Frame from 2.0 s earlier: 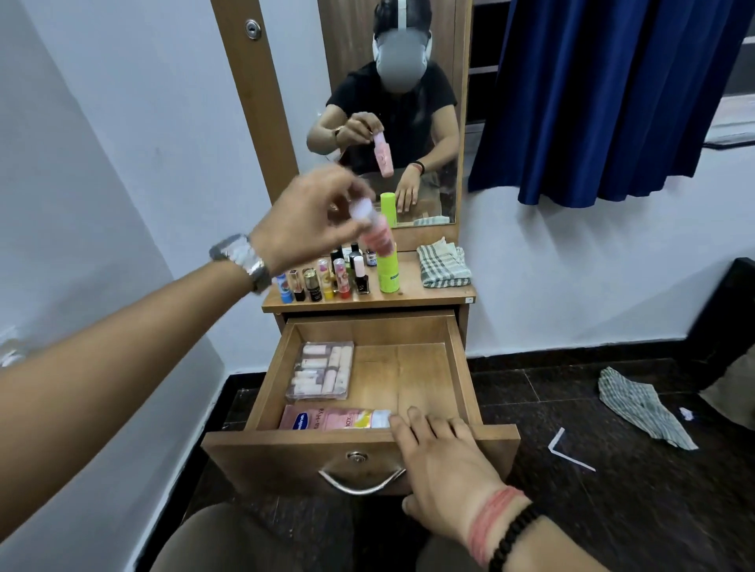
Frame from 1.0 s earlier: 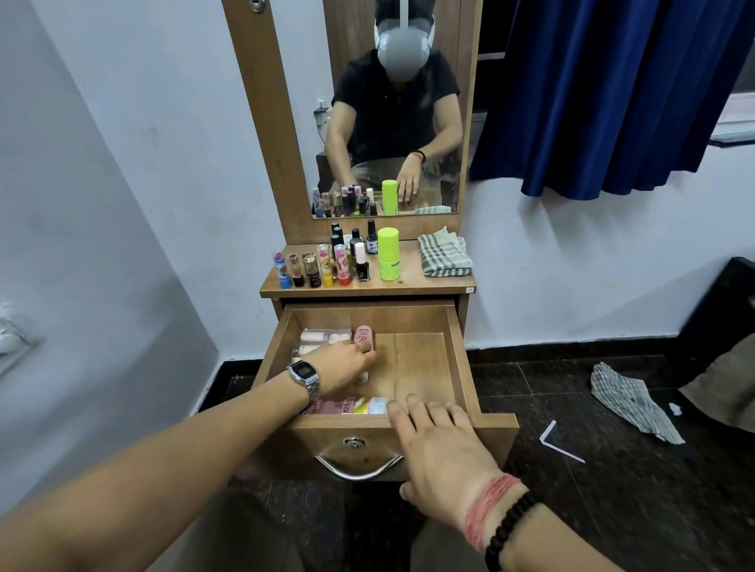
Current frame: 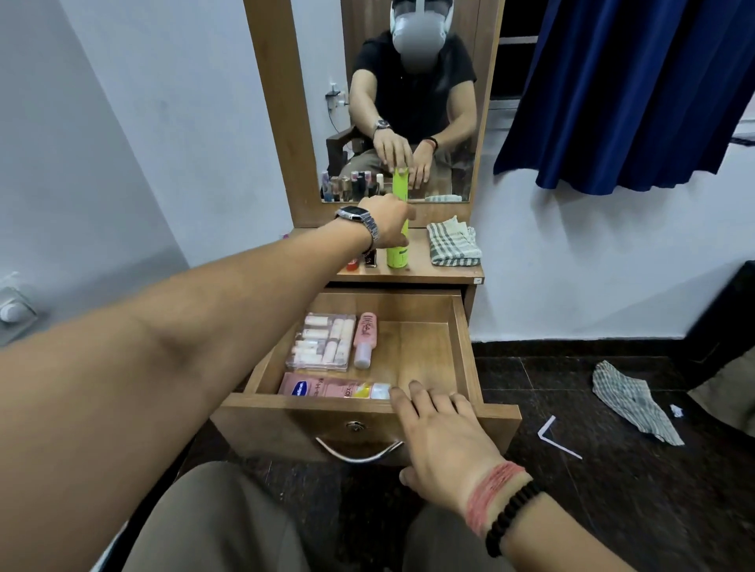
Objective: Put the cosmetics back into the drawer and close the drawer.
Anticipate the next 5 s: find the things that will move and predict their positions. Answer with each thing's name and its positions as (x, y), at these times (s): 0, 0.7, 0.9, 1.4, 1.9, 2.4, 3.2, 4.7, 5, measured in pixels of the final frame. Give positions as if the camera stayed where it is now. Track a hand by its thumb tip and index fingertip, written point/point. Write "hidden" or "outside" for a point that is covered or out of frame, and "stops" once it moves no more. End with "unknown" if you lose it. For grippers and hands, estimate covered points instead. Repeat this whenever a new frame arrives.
neon green cylindrical container: (398, 246) (392, 342) (372, 356) (358, 361) stops
blue lip balm: (288, 252) (288, 252) (288, 252) (288, 252) (288, 252) (288, 252) (288, 252) (326, 315) (314, 351)
left hand: (405, 239)/(412, 213) (396, 343)/(394, 315) (379, 359)/(378, 332) (360, 362)/(366, 335) (374, 270)/(367, 269) (316, 190)/(318, 191) (322, 225)/(316, 214) (325, 299)/(328, 292) (316, 337)/(319, 331)

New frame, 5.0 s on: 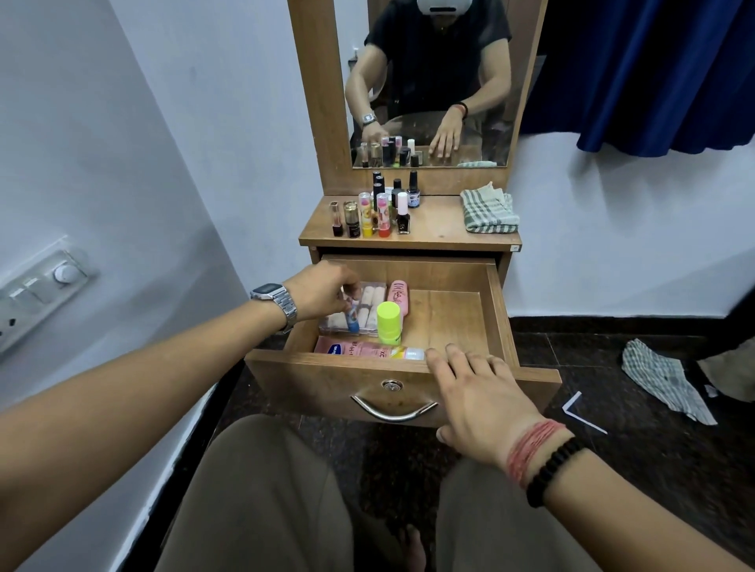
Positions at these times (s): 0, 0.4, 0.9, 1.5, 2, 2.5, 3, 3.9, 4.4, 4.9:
blue lip balm: (350, 314) (350, 319) (380, 285) (427, 285) (432, 288) stops
yellow lip balm: (366, 215) (366, 215) (366, 215) (366, 215) (366, 215) (366, 215) (366, 218) (445, 284) stops
left hand: (351, 301)/(354, 295) (352, 306)/(355, 299) (373, 274)/(378, 270) (418, 270)/(429, 271) (418, 253)/(421, 252) (371, 194)/(375, 181) (365, 194)/(369, 186) (446, 265)/(453, 260) (442, 268)/(449, 264) (445, 270)/(449, 267)
right hand: (433, 421)/(427, 341) (432, 422)/(426, 340) (432, 422)/(428, 340) (436, 408)/(428, 338) (439, 408)/(427, 337) (439, 416)/(428, 339) (441, 416)/(427, 339) (441, 407)/(428, 338) stops

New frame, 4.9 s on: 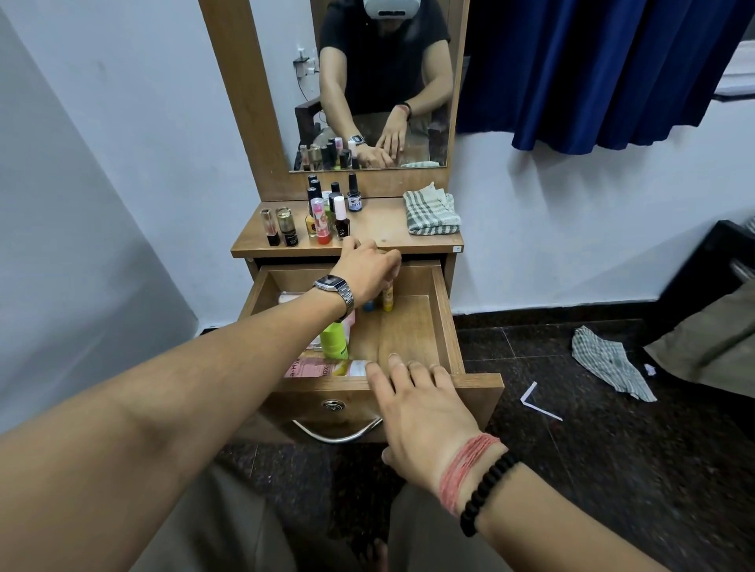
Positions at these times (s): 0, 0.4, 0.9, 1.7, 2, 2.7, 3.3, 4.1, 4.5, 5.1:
red and pink lip balm: (321, 222) (321, 222) (321, 222) (341, 224) (411, 281) (413, 293) stops
dark nail polish with white cap: (341, 217) (341, 217) (341, 217) (341, 217) (341, 217) (341, 217) (341, 217) (343, 221) (344, 222) (365, 288)
left hand: (389, 276)/(393, 272) (393, 275)/(397, 269) (321, 197)/(326, 176) (341, 201)/(343, 195) (404, 262)/(409, 256) (408, 272)/(414, 275) (406, 273)/(411, 278) (341, 193)/(358, 179) (338, 200)/(346, 198) (366, 263)/(369, 256)

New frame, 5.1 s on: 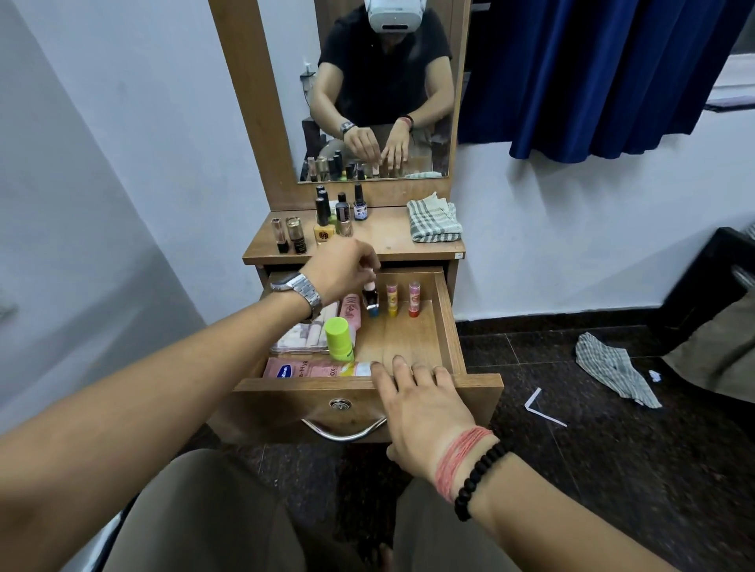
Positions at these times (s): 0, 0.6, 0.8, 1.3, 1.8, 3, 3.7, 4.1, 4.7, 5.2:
dark nail polish with white cap: (370, 292) (373, 310) (374, 312) stops
copper lipstick with black base: (280, 235) (280, 235) (280, 235) (280, 235) (278, 236) (392, 301) (394, 315) stops
left hand: (372, 269)/(374, 263) (373, 294)/(378, 292) (372, 294)/(377, 293) (366, 274)/(374, 277) (275, 222)/(278, 197) (383, 289)/(392, 280) (389, 298)/(394, 299) (387, 299)/(393, 303) (391, 281)/(400, 283) (297, 228)/(301, 205)

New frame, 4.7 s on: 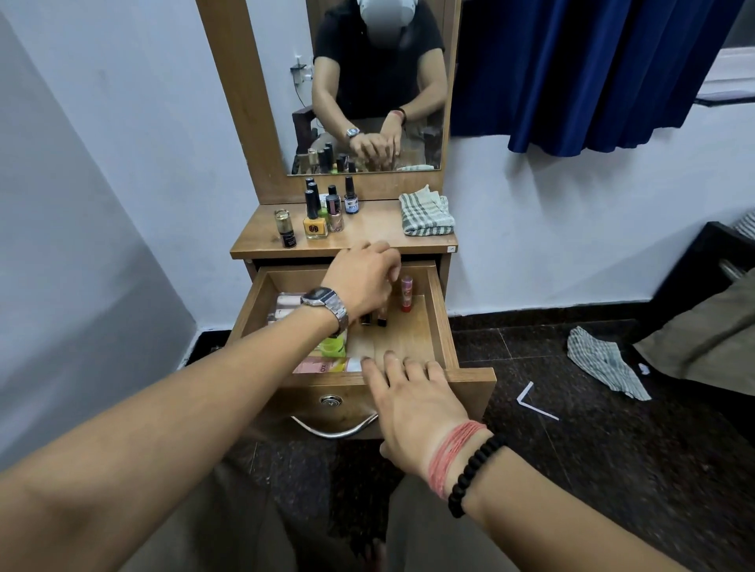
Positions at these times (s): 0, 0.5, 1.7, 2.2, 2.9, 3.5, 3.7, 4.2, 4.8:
gold and black lipstick: (285, 229) (285, 226) (403, 297) (403, 313) stops
yellow nail polish with black cap: (314, 221) (314, 221) (314, 221) (314, 221) (314, 221) (316, 219) (316, 219) (332, 239) (362, 322)
left hand: (383, 275)/(392, 277) (286, 220)/(290, 198) (400, 294)/(401, 279) (402, 304)/(404, 292) (404, 285)/(398, 283) (312, 207)/(317, 193) (308, 204)/(316, 190) (331, 215)/(333, 211) (364, 305)/(370, 296)
right hand: (385, 431)/(365, 349) (384, 426)/(364, 350) (383, 424)/(365, 349) (380, 416)/(365, 346) (381, 422)/(365, 348) (383, 424)/(365, 350) (383, 426)/(363, 349) (384, 429)/(364, 350) (386, 432)/(366, 349)

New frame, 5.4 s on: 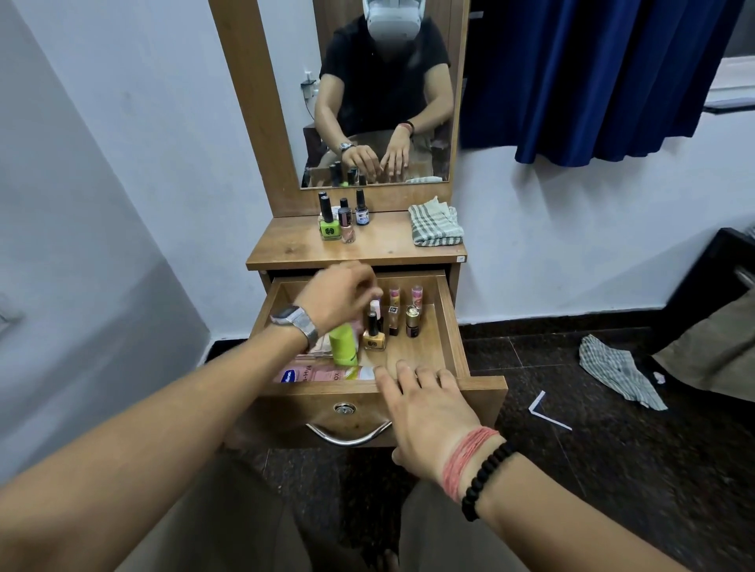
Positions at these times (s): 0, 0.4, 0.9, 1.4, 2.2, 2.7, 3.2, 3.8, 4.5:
green nail polish with black cap: (329, 222) (331, 223) (330, 224) (332, 236) (398, 335) stops
cream nail polish with black cap: (322, 205) (322, 205) (322, 205) (322, 205) (322, 205) (322, 205) (322, 205) (326, 219) (410, 309)
left hand: (381, 289)/(372, 288) (330, 214)/(328, 190) (327, 209)/(329, 191) (336, 215)/(334, 212) (405, 318)/(402, 311) (397, 316)/(392, 315) (348, 332)/(351, 335) (336, 324)/(341, 325) (333, 331)/(338, 333)
right hand: (399, 438)/(377, 357) (397, 434)/(377, 358) (395, 432)/(379, 359) (395, 432)/(379, 357) (396, 435)/(378, 357) (385, 441)/(373, 360) (347, 235)/(341, 216) (324, 200)/(317, 201) (421, 285)/(409, 289)

